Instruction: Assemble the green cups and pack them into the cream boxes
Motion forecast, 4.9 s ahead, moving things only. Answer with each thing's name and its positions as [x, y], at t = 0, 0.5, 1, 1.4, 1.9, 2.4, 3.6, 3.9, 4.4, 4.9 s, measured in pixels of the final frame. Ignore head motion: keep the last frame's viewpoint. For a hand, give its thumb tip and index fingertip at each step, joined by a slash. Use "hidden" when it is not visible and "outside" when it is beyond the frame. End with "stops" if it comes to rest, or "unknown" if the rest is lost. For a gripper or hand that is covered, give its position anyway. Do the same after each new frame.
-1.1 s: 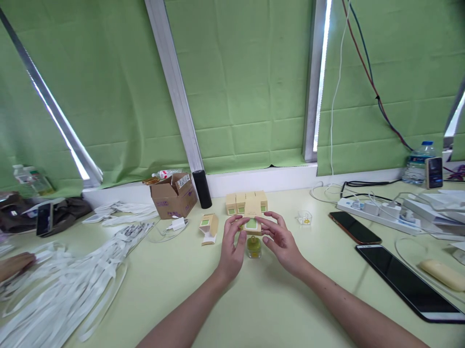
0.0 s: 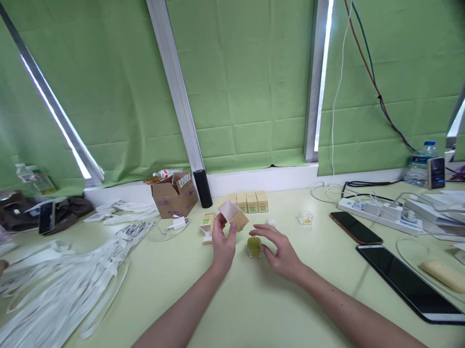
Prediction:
cream cardboard box: [234, 216] [239, 219] [254, 241] [254, 243] [254, 243] [260, 247] [260, 252] stops
clear cup with green lid: [254, 247] [260, 241] [269, 235] [268, 236] [272, 219] [268, 221] [264, 235] [262, 240] [259, 242] [258, 244]
left hand: [234, 220]/[227, 213] [237, 223]/[233, 215] [252, 245]/[251, 228] [247, 231]/[245, 228] [248, 231]/[250, 223] [254, 237]/[253, 223] [247, 244]/[252, 222] stops
right hand: [263, 247]/[251, 232] [264, 247]/[259, 226] [276, 242]/[268, 224] [275, 241]/[268, 228] [274, 220]/[277, 211] [276, 224]/[278, 211] [268, 241]/[264, 227] [266, 245]/[262, 236] [266, 238]/[260, 243] [263, 238]/[260, 243]

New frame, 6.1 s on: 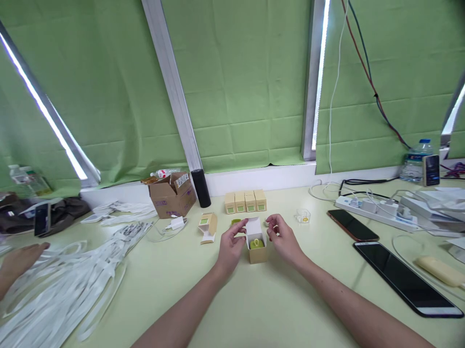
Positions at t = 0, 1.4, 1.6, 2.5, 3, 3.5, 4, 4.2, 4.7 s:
left hand: [245, 238]/[248, 221] [252, 240]/[248, 223] [252, 240]/[248, 223] [252, 239]/[247, 228] [251, 240]/[250, 240] [250, 240]/[249, 240] [248, 244]/[249, 244] [247, 247]/[250, 247] [247, 250]/[250, 253]
right hand: [269, 229]/[267, 224] [262, 236]/[263, 227] [261, 237]/[263, 227] [261, 238]/[262, 227] [266, 241]/[263, 230] [265, 244]/[262, 240] [265, 245]/[263, 242] [266, 246]/[264, 245] [267, 248]/[264, 249]

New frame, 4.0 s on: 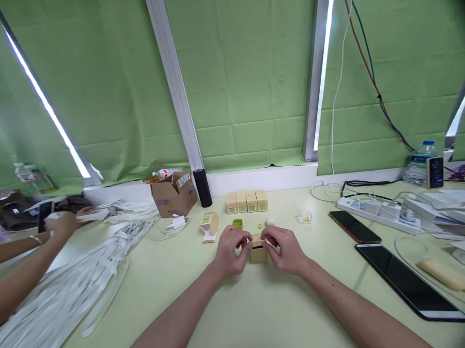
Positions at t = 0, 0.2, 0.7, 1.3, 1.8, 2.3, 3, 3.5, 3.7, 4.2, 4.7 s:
cream cardboard box: [259, 250] [258, 251] [259, 249] [258, 248] [258, 242] [257, 242] [258, 242] [258, 241] [258, 242] [280, 202] [274, 203]
left hand: [249, 244]/[251, 244] [249, 247]/[251, 247] [249, 250]/[251, 253] [243, 238]/[249, 237] [237, 240]/[245, 238] [239, 241]/[245, 243] [241, 243]/[247, 246] [240, 241]/[246, 242] [239, 239]/[243, 241] [241, 240]/[247, 239] [244, 242]/[250, 241]
right hand: [267, 245]/[265, 243] [268, 246]/[265, 245] [268, 248]/[266, 249] [270, 252]/[265, 242] [276, 239]/[272, 233] [277, 239]/[274, 235] [276, 242]/[268, 237] [267, 252]/[259, 226] [264, 249]/[257, 229] [280, 207]/[278, 196] [281, 210]/[278, 203]

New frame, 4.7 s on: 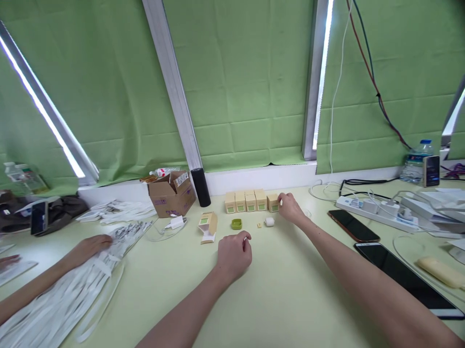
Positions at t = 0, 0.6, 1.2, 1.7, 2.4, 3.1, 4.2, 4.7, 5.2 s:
green cup lid: [236, 224] [236, 224] [236, 224] [236, 224] [237, 224] [246, 224] [260, 232] [261, 234] [255, 231]
left hand: [244, 243]/[250, 241] [245, 244]/[252, 243] [246, 245]/[252, 243] [247, 245]/[252, 243] [232, 235]/[237, 229] [234, 237]/[242, 236] [252, 237]/[261, 228] [259, 241]/[262, 226] [257, 239]/[257, 223]

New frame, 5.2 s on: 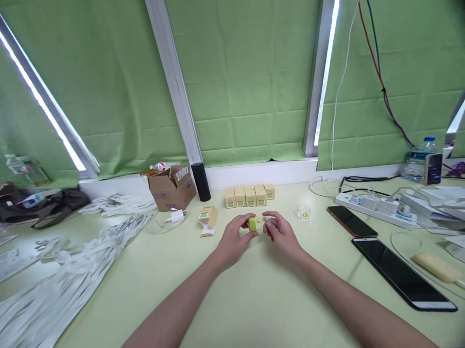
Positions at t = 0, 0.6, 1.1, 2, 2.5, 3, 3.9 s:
green cup lid: [253, 224] [242, 216] [241, 215] [249, 222] [253, 226] stops
left hand: [255, 233]/[255, 217] [247, 223]/[244, 208] [246, 222]/[243, 208] [254, 230]/[251, 213] [256, 235]/[254, 220] [258, 239]/[256, 222] [260, 242]/[257, 224]
right hand: [267, 222]/[262, 218] [265, 231]/[260, 230] [267, 235]/[256, 229] [263, 221]/[265, 221] [262, 226]/[258, 225] [264, 226]/[257, 227] [263, 228]/[259, 234]

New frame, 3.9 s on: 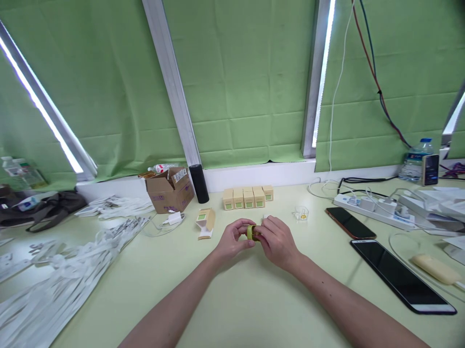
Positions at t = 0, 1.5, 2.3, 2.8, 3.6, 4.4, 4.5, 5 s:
small yellow ring pin: [255, 233] [247, 226] [246, 226] [246, 226] hidden hidden hidden hidden
left hand: [257, 245]/[254, 227] [249, 226]/[246, 230] [246, 225]/[245, 230] [245, 225]/[244, 229] [251, 235]/[252, 217] [249, 232]/[252, 218] stops
right hand: [260, 230]/[256, 236] [258, 232]/[254, 219] [258, 232]/[254, 219] [258, 231]/[255, 219] [261, 232]/[253, 217] [260, 232]/[250, 228] stops

